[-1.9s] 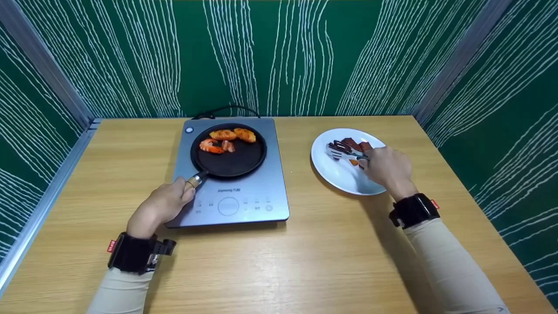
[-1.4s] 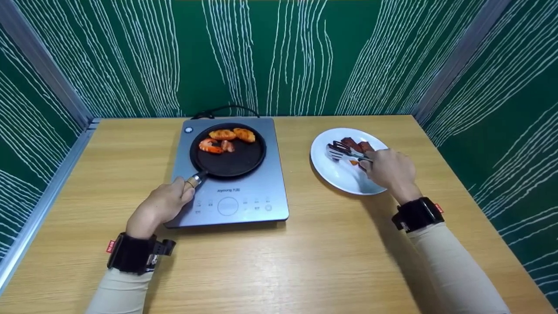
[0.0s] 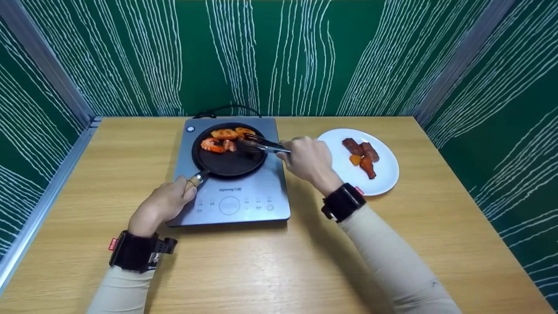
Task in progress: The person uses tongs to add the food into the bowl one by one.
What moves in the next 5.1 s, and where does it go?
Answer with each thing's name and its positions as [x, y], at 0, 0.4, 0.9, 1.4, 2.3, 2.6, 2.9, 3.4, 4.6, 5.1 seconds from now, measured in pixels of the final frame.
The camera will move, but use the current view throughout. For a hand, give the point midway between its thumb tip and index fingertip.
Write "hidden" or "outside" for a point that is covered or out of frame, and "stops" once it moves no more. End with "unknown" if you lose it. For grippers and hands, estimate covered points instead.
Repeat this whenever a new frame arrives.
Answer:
metal tongs: [268, 147] [263, 144] [274, 140] [358, 144] [371, 154] [369, 156] [358, 158] [358, 159] [358, 163] [356, 157]
dark brown meat slab: [352, 147] [352, 147] [352, 147] [352, 147] [352, 147] [352, 147] [347, 148] [341, 151] [335, 154] [334, 146]
right hand: [293, 151] [287, 150] [299, 146] [376, 153] [394, 160] [391, 162] [383, 164] [381, 165] [380, 169] [381, 164]

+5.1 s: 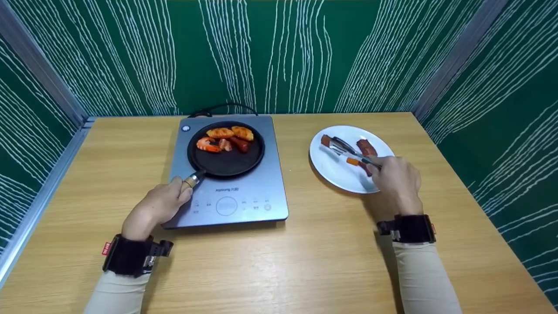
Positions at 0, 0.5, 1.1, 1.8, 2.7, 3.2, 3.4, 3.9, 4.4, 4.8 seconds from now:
metal tongs: [355, 154] [318, 149] [242, 158] [231, 158] [291, 146] [367, 140] [380, 141] [387, 150] [385, 155] [384, 156]
dark brown meat slab: [332, 144] [288, 136] [214, 155] stops
right hand: [379, 161] [341, 155] [272, 157] [264, 158] [313, 153] [386, 147] [399, 147] [407, 157] [407, 162] [406, 163]

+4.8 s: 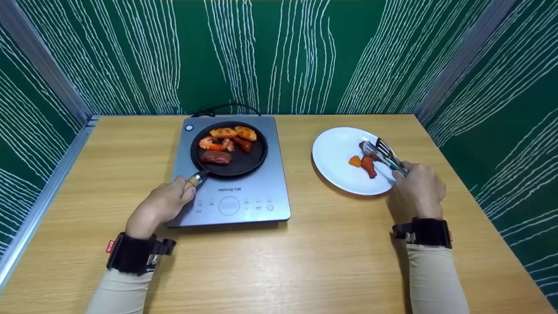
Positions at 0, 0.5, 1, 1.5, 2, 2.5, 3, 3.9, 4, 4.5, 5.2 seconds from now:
metal tongs: [387, 158] [387, 159] [386, 158] [386, 153] [344, 149] [288, 157] [262, 159] [258, 159] [258, 158] [319, 151] [387, 161]
reddish-brown meat slab: [370, 149] [369, 149] [366, 149] [365, 141] [318, 137] [257, 153] [236, 163] [230, 165] stops
right hand: [409, 165] [410, 168] [409, 167] [408, 162] [368, 155] [314, 161] [290, 158] [281, 158] [283, 157] [344, 157] [411, 169]

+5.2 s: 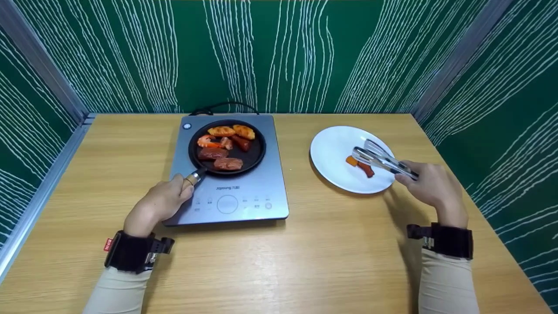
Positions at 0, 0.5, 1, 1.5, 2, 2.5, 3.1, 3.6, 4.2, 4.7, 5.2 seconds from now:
metal tongs: [384, 160] [388, 170] [387, 168] [388, 168] [389, 160] [367, 152] [323, 154] [269, 151] [259, 151] [262, 150] [316, 144]
chicken drumstick: [366, 168] [366, 168] [368, 164] [368, 164] [369, 154] [347, 143] [297, 146] [244, 146] [237, 149] stops
right hand: [407, 168] [411, 177] [410, 175] [412, 176] [413, 168] [394, 161] [346, 160] [297, 155] [285, 155] [288, 154] [340, 150]

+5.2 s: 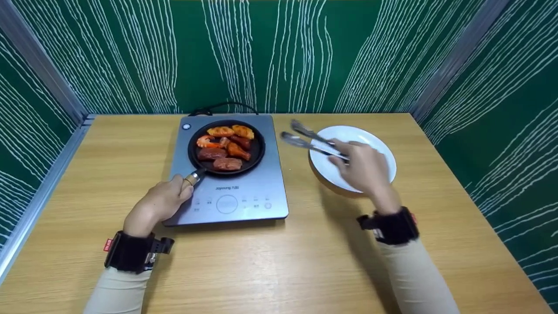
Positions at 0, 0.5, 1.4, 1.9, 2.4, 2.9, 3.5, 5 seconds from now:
metal tongs: [316, 143] [369, 152] [373, 164] [372, 165] [372, 162] [331, 156] [278, 145] [300, 138]
small orange food chunk: [351, 159] [351, 159] [351, 159] [352, 159] [352, 155] [308, 147] [257, 145] [254, 150]
right hand: [339, 149] [392, 158] [394, 170] [395, 172] [394, 170] [354, 163] [306, 149] [323, 141]

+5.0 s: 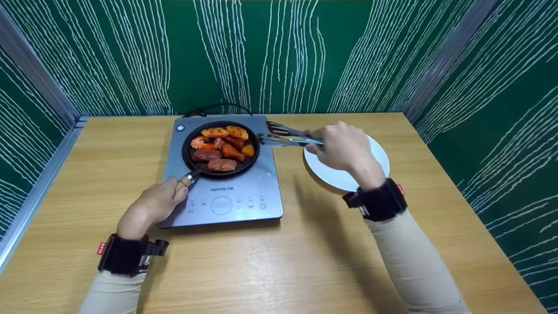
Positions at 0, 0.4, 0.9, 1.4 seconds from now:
metal tongs: [294, 138] [326, 142] [345, 149] [350, 157]
right hand: [317, 141] [347, 148] [369, 155] [371, 162]

